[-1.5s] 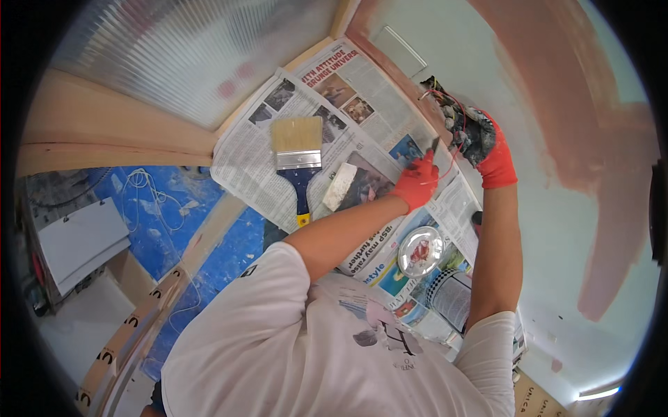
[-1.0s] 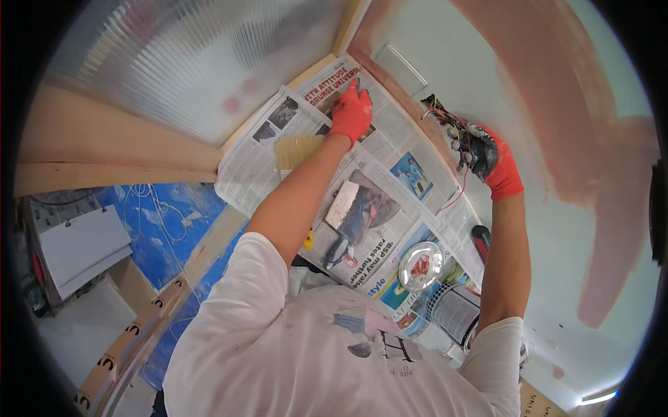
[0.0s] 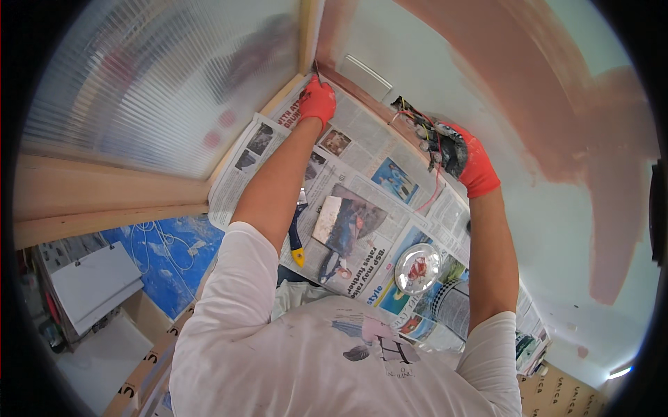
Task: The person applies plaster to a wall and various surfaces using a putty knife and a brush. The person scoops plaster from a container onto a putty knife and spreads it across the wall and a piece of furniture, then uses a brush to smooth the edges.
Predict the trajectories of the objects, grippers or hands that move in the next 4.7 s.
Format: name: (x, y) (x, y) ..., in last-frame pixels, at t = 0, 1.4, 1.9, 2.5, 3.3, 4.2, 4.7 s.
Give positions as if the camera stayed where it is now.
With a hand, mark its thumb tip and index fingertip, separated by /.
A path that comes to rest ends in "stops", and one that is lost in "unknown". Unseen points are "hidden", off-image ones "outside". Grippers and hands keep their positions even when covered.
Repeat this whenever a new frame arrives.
narrow putty knife with yellow handle: (317, 77) (423, 163) (393, 192) (297, 233) (389, 307) (356, 325) (390, 333)
wide scraper blade with white grip: (341, 224) (341, 224) (341, 224) (341, 224) (345, 210) (283, 324) (327, 325)
bundle of electrical wires: (424, 128) (424, 131) (421, 128) (379, 122) stops
left hand: (329, 88)/(319, 80) (439, 170)/(420, 150) (402, 202)/(391, 180) (294, 240)/(297, 217) (341, 213)/(334, 184) (261, 304)/(294, 309) (317, 310)/(339, 317)
right hand: (436, 142)/(431, 126) (434, 152)/(435, 125) (442, 134)/(429, 122) (433, 186)/(438, 168) (370, 326)/(386, 308) (352, 340)/(356, 330) (365, 340)/(380, 329)

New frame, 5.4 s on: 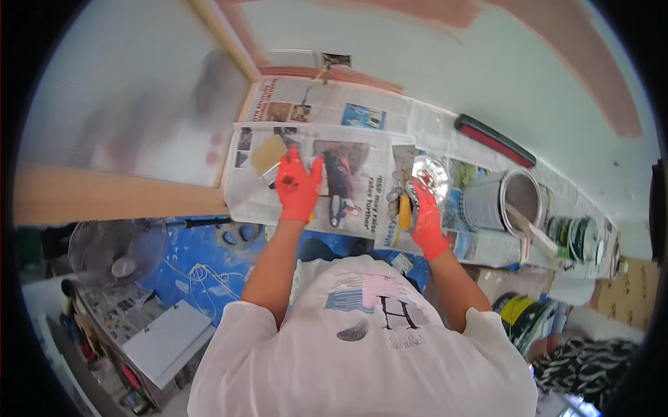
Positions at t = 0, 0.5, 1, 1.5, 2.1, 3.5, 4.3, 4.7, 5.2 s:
narrow putty knife with yellow handle: (404, 186) (314, 120) (260, 88) (258, 84) (280, 83) (279, 145) (395, 178) (365, 174) (407, 162)
left hand: (317, 160)/(301, 149) (312, 130)/(310, 120) (267, 90)/(259, 86) (267, 85)/(262, 83) (290, 84)/(280, 81) (269, 142)/(276, 130) (305, 170)/(312, 163) (323, 175)/(338, 168) (317, 172)/(294, 156)
right hand: (405, 204)/(403, 182) (323, 153)/(318, 132) (345, 174)/(344, 163) (356, 173)/(354, 168) (363, 188)/(361, 174) (349, 186)/(350, 176) (388, 198)/(396, 172) (377, 198)/(367, 174) (414, 175)/(416, 158)

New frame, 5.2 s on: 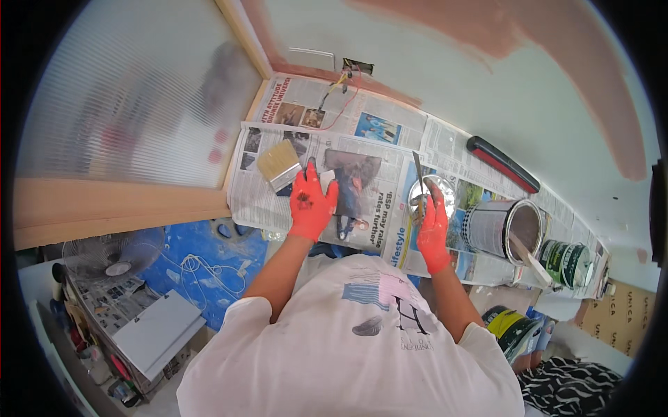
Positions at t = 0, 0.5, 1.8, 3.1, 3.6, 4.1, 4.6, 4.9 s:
narrow putty knife with yellow handle: (422, 183) (273, 126) (303, 84) (402, 109) (382, 117) (323, 83) (343, 83) (371, 88)
bundle of electrical wires: (339, 90) (339, 90) (357, 83) (364, 78) stops
left hand: (329, 182)/(308, 163) (275, 131)/(275, 127) (312, 82)/(294, 78) (410, 118)/(402, 110) (406, 127)/(380, 119) (339, 87)/(323, 84) (362, 91)/(340, 84) (389, 102)/(366, 90)
right hand: (427, 198)/(431, 180) (371, 109)/(362, 114) (361, 65)/(351, 69) (370, 62)/(357, 65) (375, 57)/(356, 63) (366, 57)/(351, 63) (364, 57)/(350, 63) (367, 58)/(356, 63)

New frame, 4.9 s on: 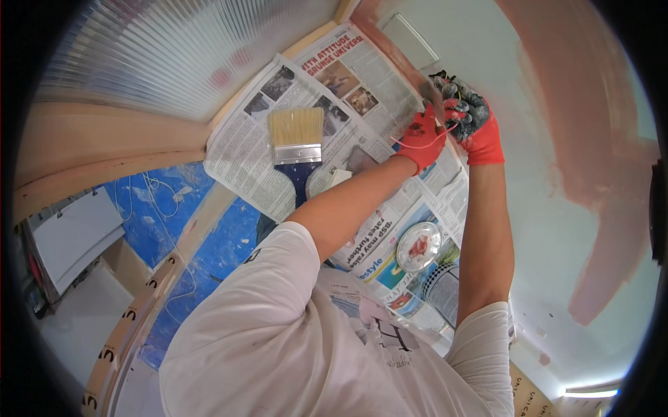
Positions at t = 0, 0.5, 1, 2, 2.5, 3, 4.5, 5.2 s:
narrow putty knife with yellow handle: (432, 107) (451, 142) (417, 229) (409, 249) (403, 266) (404, 278) (456, 217) (465, 195)
wide scraper blade with white grip: (342, 181) (342, 181) (342, 181) (342, 181) (345, 195) (339, 183) (303, 133) (295, 136)
bundle of electrical wires: (449, 104) (448, 104) (485, 123) (425, 103) stops
left hand: (440, 133)/(425, 104) (459, 167)/(449, 140) (403, 252)/(416, 224) (366, 245)/(367, 211) (332, 203)/(315, 172) (337, 170)/(343, 161) (289, 123)/(307, 112) (287, 125)/(293, 113)
right hand: (465, 90)/(453, 86) (463, 87)/(444, 79) (504, 114)/(482, 114) (395, 276)/(402, 253) (389, 285)/(401, 263) (395, 286)/(403, 272) (445, 218)/(454, 214) (459, 186)/(463, 192)

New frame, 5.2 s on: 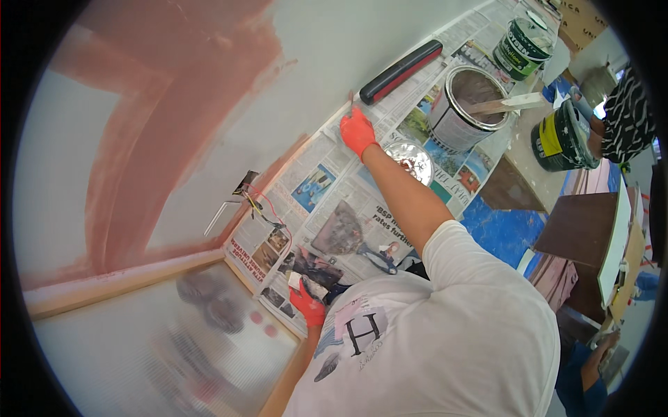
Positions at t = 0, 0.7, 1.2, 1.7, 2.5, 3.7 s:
narrow putty knife with yellow handle: (352, 108) (349, 110) (335, 126) (307, 152) (336, 124) (345, 119)
right hand: (342, 119)/(351, 109) (338, 118)/(348, 109) (328, 135)/(334, 125) (298, 157)/(308, 142) (330, 133)/(335, 123) (337, 127)/(346, 116)

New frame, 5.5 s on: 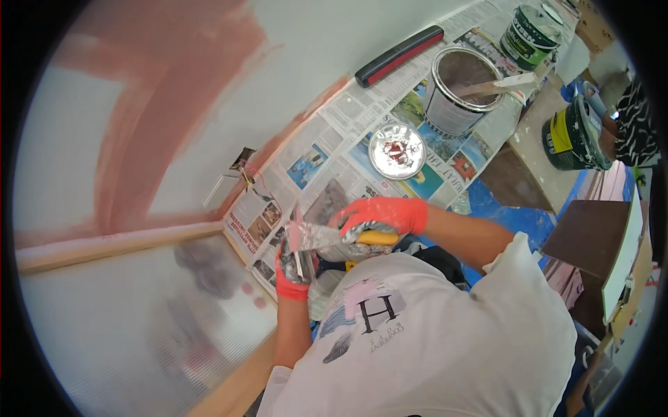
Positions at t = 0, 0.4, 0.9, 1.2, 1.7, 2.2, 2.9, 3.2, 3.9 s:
narrow putty knife with yellow handle: (339, 238) (348, 99) (342, 97) (307, 127) (343, 108) (346, 93) (298, 140) (306, 160) (334, 198)
wide scraper blade with white grip: (301, 253) (294, 264) (297, 265) (297, 264) (296, 261) (296, 263) (296, 262) (293, 261) (270, 280)
left hand: (270, 238)/(281, 226) (277, 263)/(278, 256) (278, 263)/(283, 259) (281, 263)/(286, 259) (281, 258)/(286, 254) (280, 260)/(285, 256) (281, 259)/(285, 255) (278, 263)/(282, 255) (247, 279)/(250, 259)
right hand: (362, 234)/(345, 223) (339, 111)/(348, 97) (338, 106)/(345, 87) (304, 146)/(309, 127) (334, 118)/(340, 108) (336, 102)/(345, 92) (291, 150)/(300, 135) (301, 173)/(304, 155) (335, 208)/(327, 187)

